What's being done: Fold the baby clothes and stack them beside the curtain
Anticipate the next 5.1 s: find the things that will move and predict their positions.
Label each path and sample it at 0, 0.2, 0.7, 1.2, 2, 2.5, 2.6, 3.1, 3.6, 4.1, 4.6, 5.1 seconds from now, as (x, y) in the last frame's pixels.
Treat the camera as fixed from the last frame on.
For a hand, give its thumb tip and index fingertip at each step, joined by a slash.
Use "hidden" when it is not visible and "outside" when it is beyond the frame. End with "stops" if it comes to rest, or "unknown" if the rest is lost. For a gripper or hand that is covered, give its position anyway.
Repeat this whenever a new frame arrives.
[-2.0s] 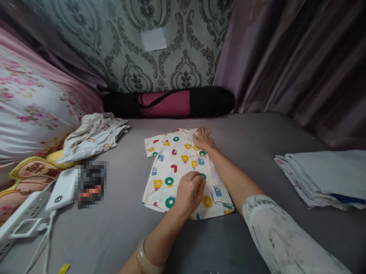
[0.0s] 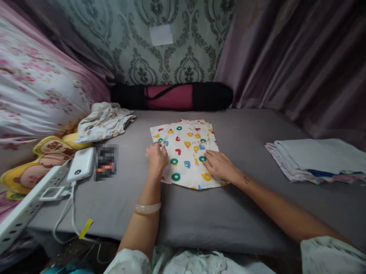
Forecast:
white baby shirt with colorful letter print: (186, 153) (186, 153) (185, 155) (186, 154) (187, 153) (193, 154) (195, 153) (196, 153) (194, 153) stops
left hand: (164, 147)/(163, 147) (161, 150)/(158, 151) (160, 149)/(159, 154) (159, 150)/(159, 155) (160, 153)/(160, 156) (173, 153)/(171, 154) (177, 152)/(174, 155) (176, 150)/(174, 154) (185, 165)/(185, 152) (187, 167)/(186, 154) (173, 148)/(175, 147) (167, 145)/(170, 146)
right hand: (203, 160)/(202, 154) (196, 145)/(195, 137) (184, 130)/(188, 124) (162, 130)/(162, 132) (163, 127)/(160, 128) (184, 125)/(184, 118) (187, 126)/(188, 118) (196, 129)/(198, 122) (176, 128)/(177, 122) (176, 126)/(178, 122) (173, 129)/(174, 124) (181, 129)/(185, 124)

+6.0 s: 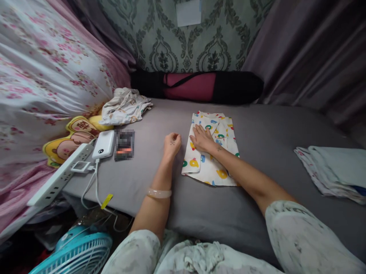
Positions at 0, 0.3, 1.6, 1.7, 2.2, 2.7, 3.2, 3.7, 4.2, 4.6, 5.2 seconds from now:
white baby shirt with colorful letter print: (212, 148) (212, 148) (215, 149) (215, 149) (215, 149) (216, 143) (213, 139) stops
left hand: (180, 135)/(181, 137) (179, 135)/(180, 136) (194, 180)/(195, 170) (193, 179)/(196, 172) (186, 170)/(199, 169) (191, 159)/(194, 158) (191, 149)/(188, 153) (189, 150)/(187, 144) (214, 159)/(212, 146) (213, 162)/(211, 150) (211, 147)/(207, 138)
right hand: (190, 137)/(192, 129) (183, 147)/(186, 137) (236, 172)/(231, 170) (236, 182)/(230, 174) (241, 183)/(229, 179) (246, 175)/(234, 171) (241, 160)/(239, 154) (241, 160)/(239, 152) (216, 165)/(213, 150) (215, 166)/(210, 154) (213, 148)/(213, 138)

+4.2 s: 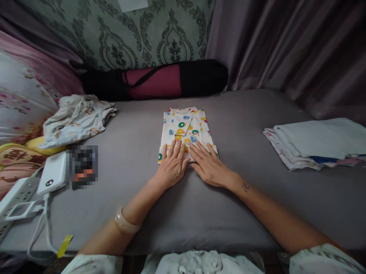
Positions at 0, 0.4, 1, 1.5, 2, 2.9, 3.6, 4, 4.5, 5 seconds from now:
left hand: (189, 159)/(186, 145) (189, 162)/(187, 149) (186, 146)/(181, 136) (183, 146)/(176, 136) (176, 145)/(169, 136) (167, 142)/(164, 135) (159, 139)/(162, 138) (183, 161)/(182, 154) (180, 155)/(180, 157) (164, 156)/(174, 149)
right hand: (192, 165)/(187, 150) (191, 167)/(186, 154) (188, 147)/(187, 135) (194, 145)/(193, 133) (201, 141)/(202, 130) (182, 133)/(184, 125) (174, 165)/(169, 154) (190, 158)/(187, 143) (204, 157)/(193, 147) (212, 145)/(203, 141)

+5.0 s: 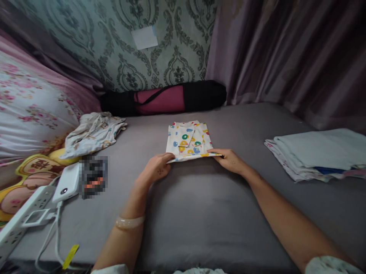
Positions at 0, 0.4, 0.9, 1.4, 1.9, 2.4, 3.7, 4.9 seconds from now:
white baby shirt with colorful letter print: (189, 142) (190, 145) (194, 159) (192, 152) stops
left hand: (168, 166)/(177, 159) (167, 163)/(171, 162) (168, 162)/(172, 160) (169, 146)/(171, 147) (171, 148)/(171, 147) (169, 144)/(168, 147) (188, 148)/(185, 141) (187, 154)/(183, 146)
right hand: (214, 156)/(205, 153) (216, 157)/(209, 156) (218, 156)/(210, 155) (211, 142)/(210, 144) (210, 141)/(211, 142) (211, 140)/(213, 142) (193, 148)/(191, 140) (192, 152)/(194, 144)

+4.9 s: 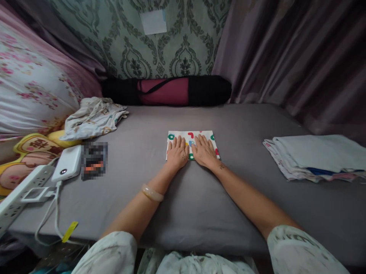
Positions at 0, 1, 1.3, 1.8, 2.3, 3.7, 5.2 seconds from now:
left hand: (188, 146)/(184, 138) (177, 148)/(175, 141) (176, 147)/(175, 141) (174, 146)/(175, 140) (169, 145)/(174, 139) (164, 140)/(168, 136) (183, 136)/(183, 133)
right hand: (193, 145)/(196, 137) (197, 140)/(202, 132) (188, 138)/(191, 131) (183, 140)/(187, 132) (177, 140)/(181, 133) (171, 146)/(172, 137) (199, 138)/(201, 132)

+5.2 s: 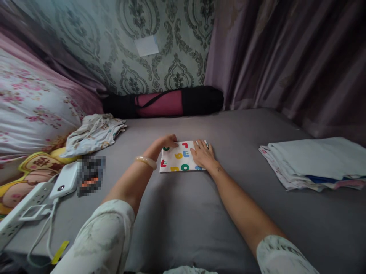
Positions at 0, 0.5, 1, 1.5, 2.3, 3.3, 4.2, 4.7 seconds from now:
left hand: (177, 146)/(177, 144) (177, 147)/(174, 143) (177, 144)/(174, 140) (175, 139)/(173, 134) (164, 164)/(173, 163) (182, 155)/(179, 147) (186, 148)/(185, 142) (181, 147)/(175, 141)
right hand: (192, 148)/(195, 141) (193, 149)/(195, 141) (199, 146)/(196, 129) (208, 144)/(202, 142) (205, 159)/(195, 161) (185, 155)/(185, 146) (188, 150)/(186, 142) (193, 147)/(197, 140)

